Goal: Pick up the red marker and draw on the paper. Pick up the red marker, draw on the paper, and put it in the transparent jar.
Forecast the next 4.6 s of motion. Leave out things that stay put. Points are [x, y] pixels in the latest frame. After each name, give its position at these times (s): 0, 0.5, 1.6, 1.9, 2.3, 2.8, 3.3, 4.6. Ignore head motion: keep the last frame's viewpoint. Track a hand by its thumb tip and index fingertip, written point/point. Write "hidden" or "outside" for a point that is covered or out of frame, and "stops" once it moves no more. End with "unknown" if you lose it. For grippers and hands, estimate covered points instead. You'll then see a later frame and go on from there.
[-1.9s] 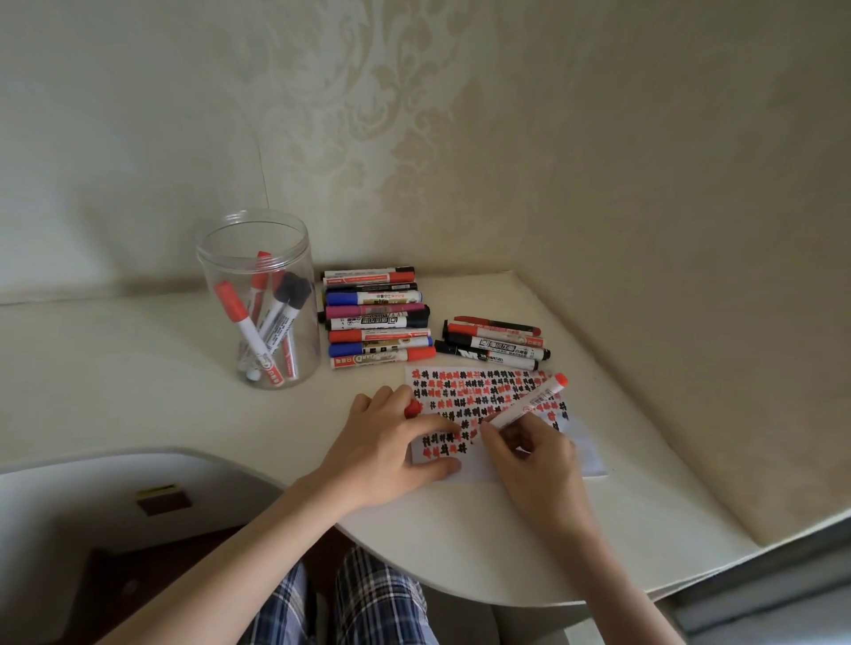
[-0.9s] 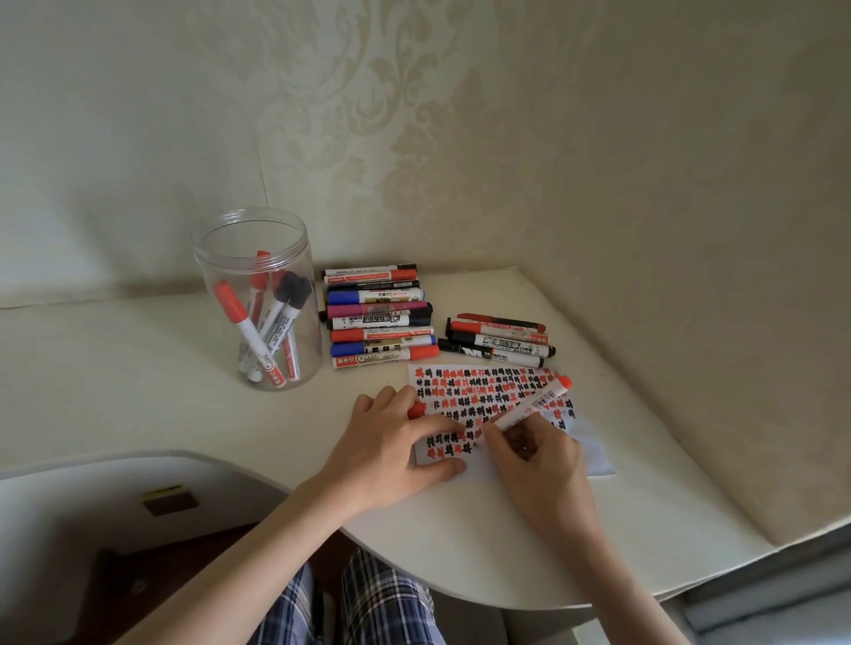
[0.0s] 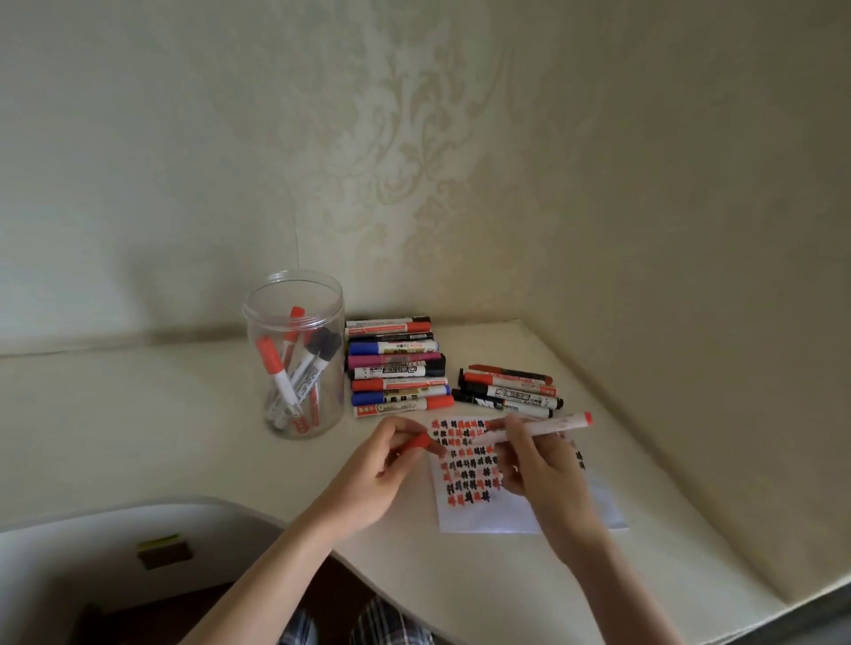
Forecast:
white marker with red end: [532, 430] [493, 424] [466, 440] [510, 408] [500, 406] [505, 397] stops
small red marker cap: [418, 443] [428, 447] [411, 435] [472, 406] [469, 402] [469, 395] [470, 388] [470, 388]
red marker with printed white barrel: [403, 406] [403, 406] [403, 406] [410, 403] [413, 408] [447, 409] [496, 441] [572, 454]
red marker cap: [440, 402] [440, 402] [440, 402] [440, 402] [441, 404] [469, 385] [444, 455] [433, 447]
left hand: [419, 450]/[425, 442] [425, 450]/[427, 447] [417, 439]/[420, 434] [387, 435]/[396, 406] [392, 436]/[391, 408] [442, 419]/[439, 425] [458, 458]/[456, 426] [481, 499]/[480, 457]
right hand: [505, 420]/[494, 448] [457, 424]/[460, 456] [480, 441]/[476, 445] [524, 413]/[525, 401] [509, 409]/[509, 401] [444, 430]/[438, 398] [475, 437]/[469, 453] [534, 457]/[529, 456]

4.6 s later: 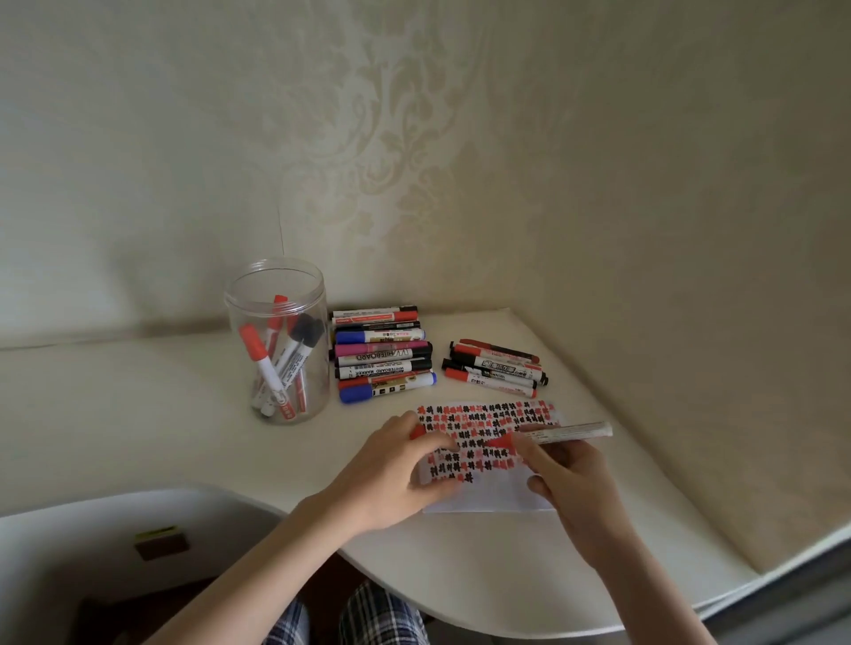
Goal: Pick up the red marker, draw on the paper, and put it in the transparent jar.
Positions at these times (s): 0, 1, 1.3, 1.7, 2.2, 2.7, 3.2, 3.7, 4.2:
red marker with printed white barrel: [552, 435] [532, 450] [531, 451] [533, 451] [554, 444] [499, 426] [456, 420] [437, 422] [359, 394]
red marker cap: [419, 432] [427, 442] [427, 442] [428, 442] [414, 441] [400, 441] [394, 438] [381, 431] [333, 367]
left hand: [463, 480]/[463, 440] [475, 492]/[472, 452] [476, 494]/[471, 452] [474, 492]/[471, 453] [463, 475]/[465, 434] [405, 450]/[414, 426] [400, 441]/[407, 424] [388, 436]/[395, 421] [326, 387]/[307, 363]
right hand: [514, 438]/[511, 438] [491, 459]/[499, 475] [489, 460]/[496, 471] [491, 460]/[499, 472] [511, 444]/[510, 450] [464, 420]/[459, 440] [417, 419]/[420, 447] [397, 422]/[394, 435] [373, 437]/[377, 428]

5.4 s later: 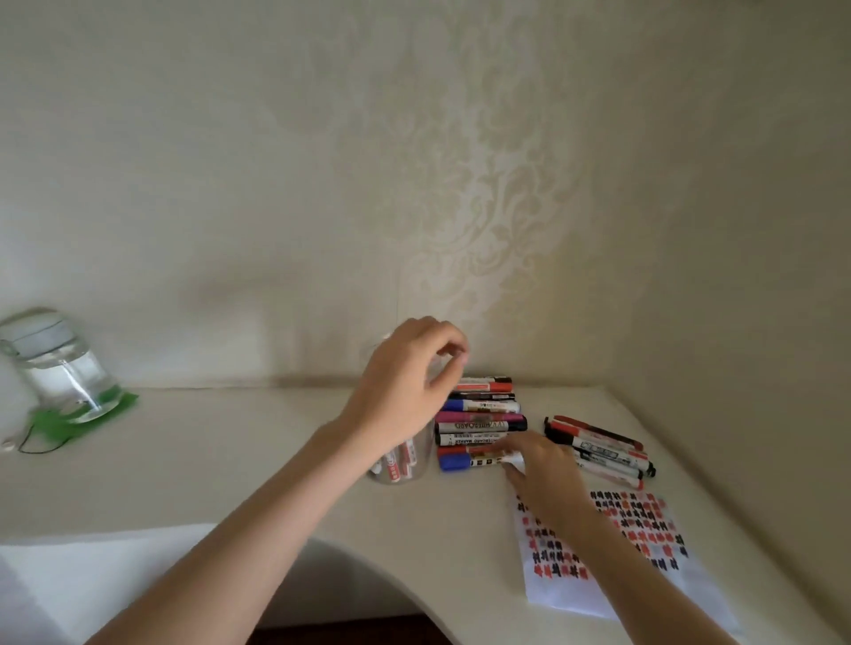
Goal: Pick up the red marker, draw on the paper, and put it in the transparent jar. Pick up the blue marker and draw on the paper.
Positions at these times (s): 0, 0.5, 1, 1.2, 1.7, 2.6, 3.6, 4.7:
blue and white marker: [483, 460] [507, 457] [565, 499] [561, 498] [677, 529] [650, 548] [647, 545] [594, 505]
blue marker cap: [455, 463] [472, 480] [495, 504] [506, 515] [517, 508] [524, 523] [524, 524] [511, 510]
left hand: [459, 356]/[462, 354] [494, 468]/[493, 438] [547, 511]/[550, 494] [549, 518]/[555, 490] [575, 575]/[563, 523] [583, 591]/[567, 548] [581, 592]/[568, 547] [516, 516]/[524, 501]
right hand: [501, 461]/[493, 441] [513, 460]/[508, 446] [546, 489]/[541, 511] [545, 487]/[542, 518] [619, 524]/[621, 528] [605, 553]/[611, 559] [607, 552]/[612, 558] [571, 494]/[566, 505]

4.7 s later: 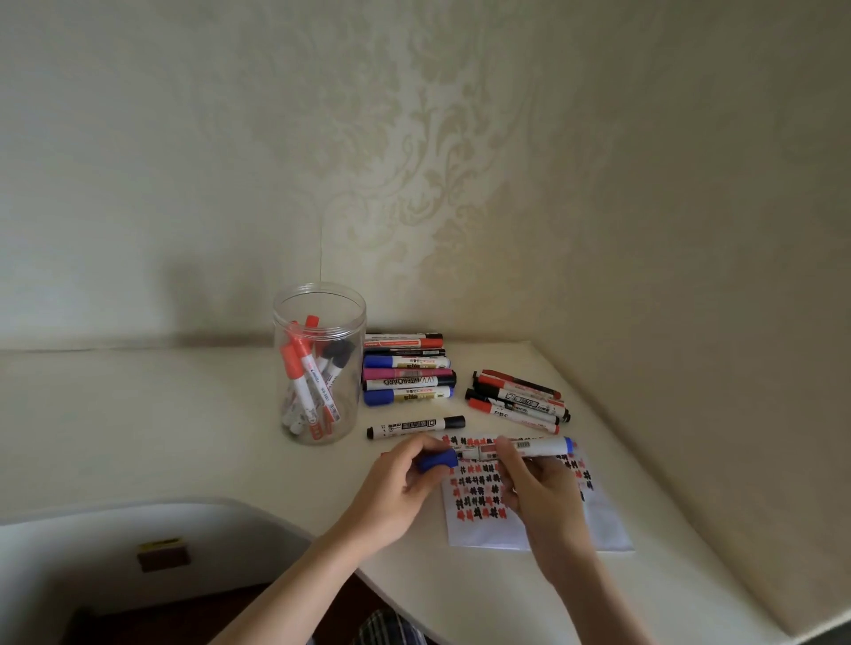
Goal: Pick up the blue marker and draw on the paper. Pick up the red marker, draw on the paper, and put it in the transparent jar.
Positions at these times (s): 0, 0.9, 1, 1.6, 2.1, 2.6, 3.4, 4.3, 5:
blue and white marker: [516, 450] [495, 448] [483, 441] [526, 422] [515, 431] stops
blue marker cap: [437, 460] [440, 457] [435, 449] [495, 413] [480, 421] stops
red marker with printed white barrel: hidden hidden hidden [440, 444] [457, 415] [499, 462] [587, 474] [567, 481] [564, 484]
red marker cap: hidden hidden hidden [403, 448] [415, 432] hidden hidden [464, 468] [464, 469]
left hand: [442, 466]/[450, 451] [445, 462]/[456, 444] [441, 456]/[452, 433] [414, 457]/[417, 433] [427, 431]/[426, 416] [476, 474]/[485, 459] [492, 514]/[484, 463] [513, 529]/[503, 487] [512, 526]/[501, 488]
right hand: [495, 442]/[490, 451] [480, 441]/[475, 462] [514, 430]/[504, 433] [538, 425]/[540, 414] [493, 419]/[480, 429] [484, 454]/[482, 495] [559, 468]/[549, 477] [528, 492]/[531, 493] [524, 496]/[527, 498]

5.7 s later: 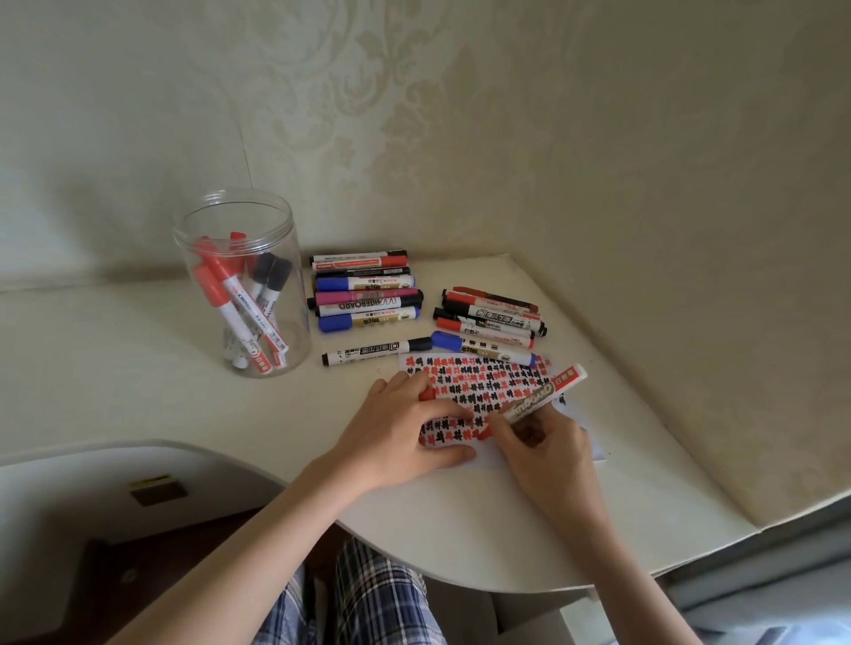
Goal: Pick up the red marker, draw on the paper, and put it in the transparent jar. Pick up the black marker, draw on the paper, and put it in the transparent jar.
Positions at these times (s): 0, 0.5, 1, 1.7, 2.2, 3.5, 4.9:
red marker with printed white barrel: [535, 399] [556, 385] [470, 379] [435, 380] [367, 381] [269, 309] [269, 309]
red marker cap: [427, 392] [408, 390] [386, 398] [368, 395] [316, 370] [252, 294] [252, 294]
black and white marker: [378, 351] [378, 351] [378, 351] [378, 351] [378, 351] [378, 351] [468, 365]
left hand: [476, 449]/[471, 407] [413, 398]/[418, 381] [389, 404]/[395, 392] [374, 397]/[380, 389] [324, 386]/[329, 370] [251, 170]/[240, 149] [448, 387]/[462, 373]
right hand: [493, 415]/[497, 415] [520, 372]/[504, 399] [432, 372]/[430, 409] [392, 378]/[387, 401] [402, 379]/[395, 407] [378, 334]/[373, 318] [457, 359]/[449, 377]

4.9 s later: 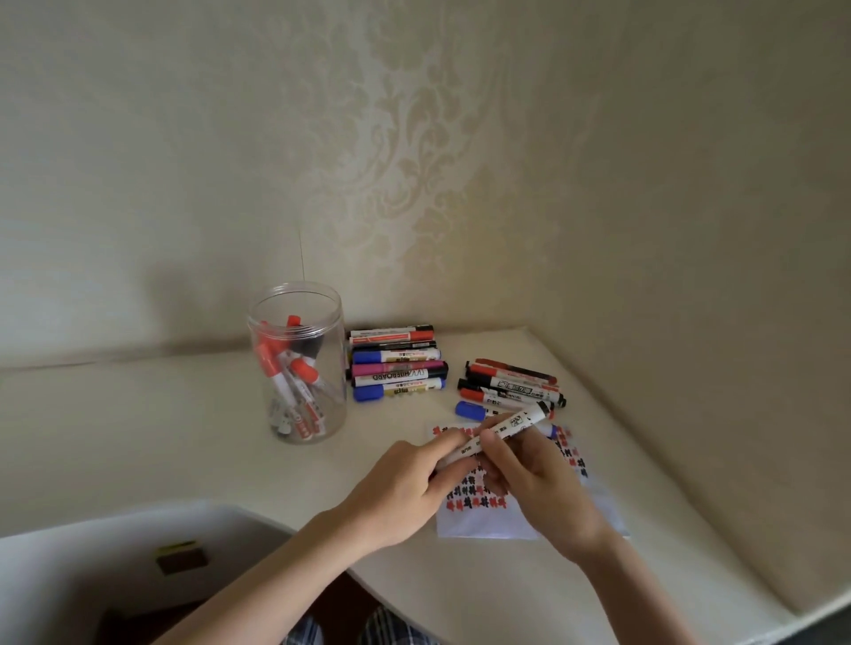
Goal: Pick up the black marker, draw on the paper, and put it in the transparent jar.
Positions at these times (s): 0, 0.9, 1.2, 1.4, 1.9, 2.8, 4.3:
black and white marker: [492, 436] [576, 473] [569, 474] [568, 476] [568, 476] [595, 469] [448, 445]
black marker cap: hidden [458, 465] [459, 466] [459, 467] [460, 467] [451, 459] [391, 449]
left hand: [474, 457]/[487, 444] [506, 516]/[503, 477] [505, 518]/[501, 480] [506, 517]/[500, 478] [506, 517]/[501, 477] [459, 469]/[467, 435] [397, 459]/[404, 437]
right hand: [483, 431]/[475, 447] [529, 477]/[530, 481] [526, 485]/[529, 485] [524, 485]/[528, 488] [525, 486]/[528, 483] [543, 466]/[540, 472] [430, 429]/[424, 452]

